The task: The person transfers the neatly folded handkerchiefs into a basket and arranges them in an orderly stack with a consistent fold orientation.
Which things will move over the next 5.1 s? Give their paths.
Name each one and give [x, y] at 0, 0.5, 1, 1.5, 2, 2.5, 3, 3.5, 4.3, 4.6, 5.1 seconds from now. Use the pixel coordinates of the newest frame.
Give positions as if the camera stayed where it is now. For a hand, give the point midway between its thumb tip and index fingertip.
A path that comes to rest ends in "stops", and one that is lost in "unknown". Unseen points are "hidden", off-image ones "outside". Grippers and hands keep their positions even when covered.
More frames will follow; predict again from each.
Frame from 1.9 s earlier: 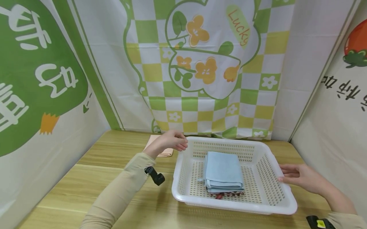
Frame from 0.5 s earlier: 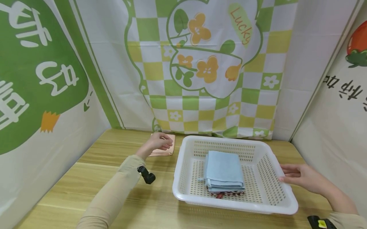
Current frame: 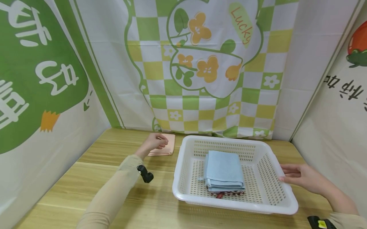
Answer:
left hand: [163, 140] [158, 139] [153, 138] [148, 139] [144, 140] [145, 140] [145, 141] stops

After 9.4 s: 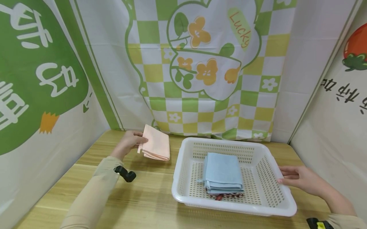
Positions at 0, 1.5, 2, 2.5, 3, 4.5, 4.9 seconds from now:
folded pink handkerchief: [155, 142] [161, 137] [165, 137] [173, 137] [182, 139] [201, 143] [206, 144]
left hand: [145, 138] [149, 131] [152, 130] [160, 131] [169, 132] [188, 136] [194, 136]

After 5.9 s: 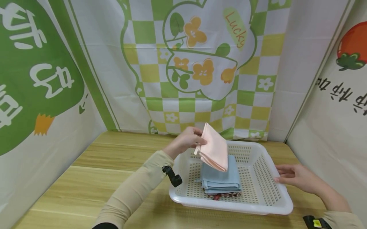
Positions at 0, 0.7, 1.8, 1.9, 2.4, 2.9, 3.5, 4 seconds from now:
folded pink handkerchief: [214, 148] [220, 151] [228, 158] [228, 158] [225, 161] [224, 162] [223, 164] [221, 165]
left hand: [202, 140] [209, 142] [216, 148] [216, 149] [213, 152] [209, 154] [204, 155] [203, 155]

